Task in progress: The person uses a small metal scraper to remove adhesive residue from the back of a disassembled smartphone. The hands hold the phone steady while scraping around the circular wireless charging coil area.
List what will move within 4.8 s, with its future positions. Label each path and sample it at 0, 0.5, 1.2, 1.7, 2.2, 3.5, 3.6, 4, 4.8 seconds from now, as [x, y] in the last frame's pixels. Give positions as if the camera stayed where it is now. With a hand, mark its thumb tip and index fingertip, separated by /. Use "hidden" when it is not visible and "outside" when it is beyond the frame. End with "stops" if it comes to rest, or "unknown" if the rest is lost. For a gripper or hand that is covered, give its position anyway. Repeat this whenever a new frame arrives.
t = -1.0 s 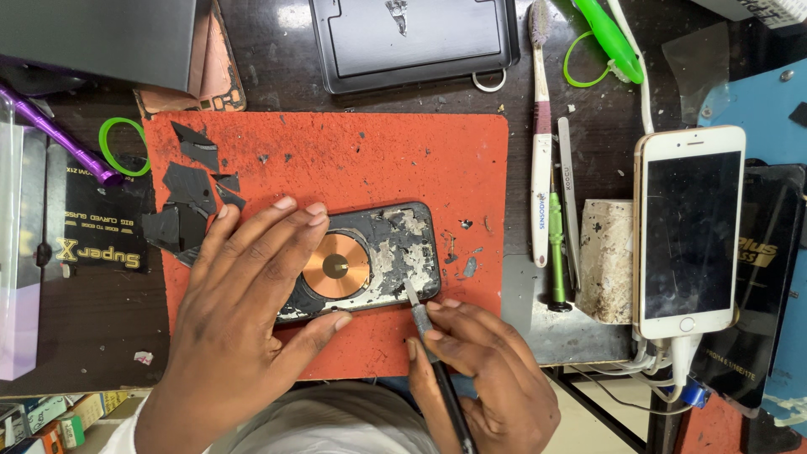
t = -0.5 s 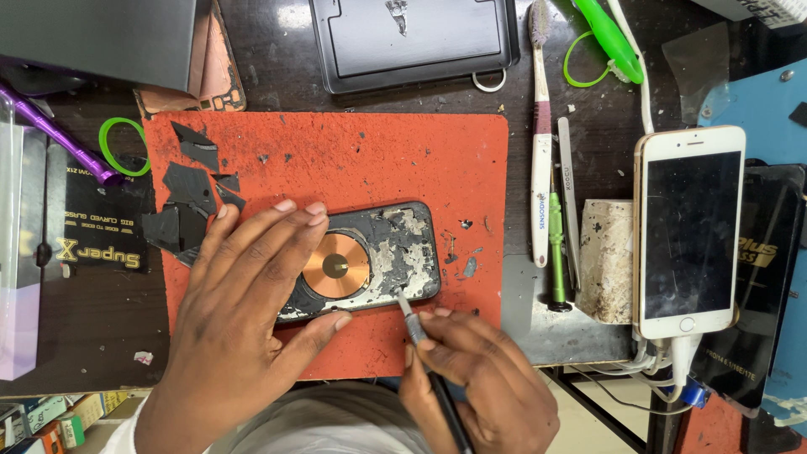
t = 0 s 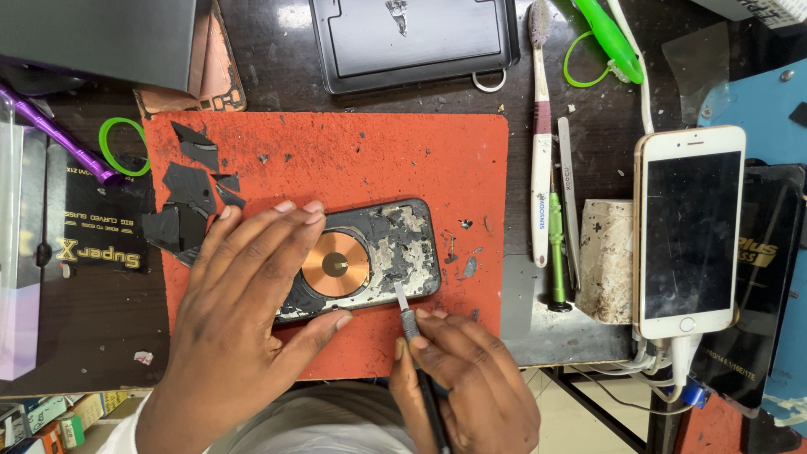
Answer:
metal scraper with black handle: [420, 366] [433, 365] [418, 370] [428, 370] [411, 365] [415, 342] [411, 358] [418, 350] [430, 349]
left hand: [345, 317]/[314, 212] [308, 332]/[228, 219] [358, 308]/[318, 208] [357, 310]/[318, 207] [356, 309]/[322, 208] [354, 314]/[325, 213] [354, 313]/[326, 214] [355, 315]/[330, 215] [345, 328]/[335, 225]
right hand: [400, 343]/[423, 346] [408, 337]/[432, 329] [397, 331]/[418, 343] [400, 337]/[424, 339] [389, 337]/[409, 339] [397, 293]/[417, 295] [389, 306]/[410, 308] [392, 288]/[414, 289] [402, 299]/[422, 302]

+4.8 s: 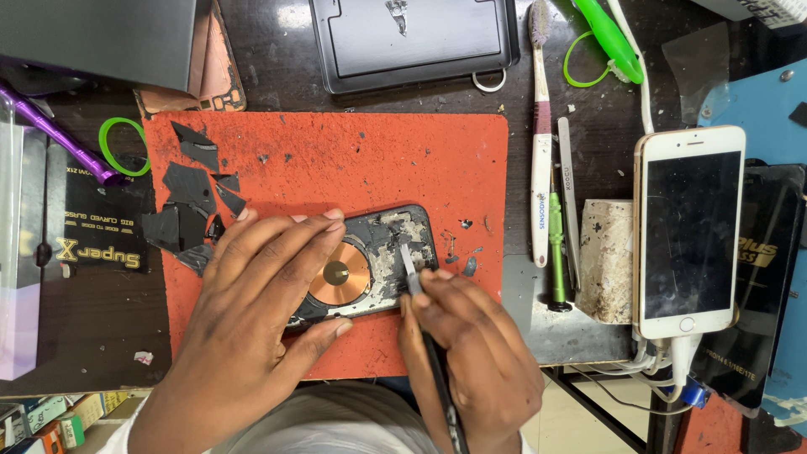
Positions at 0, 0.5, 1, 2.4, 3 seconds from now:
black smartphone with exposed copper coil: [335, 272] [336, 273] [335, 274] [333, 271] [345, 247]
metal scraper with black handle: [430, 347] [434, 353] [439, 338] [486, 356] [527, 399]
left hand: [345, 326]/[335, 223] [346, 328]/[336, 225] [348, 330]/[338, 225] [358, 330]/[353, 225] [343, 271]/[291, 225]
right hand: [402, 297]/[421, 300] [407, 306]/[427, 309] [413, 296]/[435, 297] [450, 328]/[464, 323] [497, 388]/[528, 382]

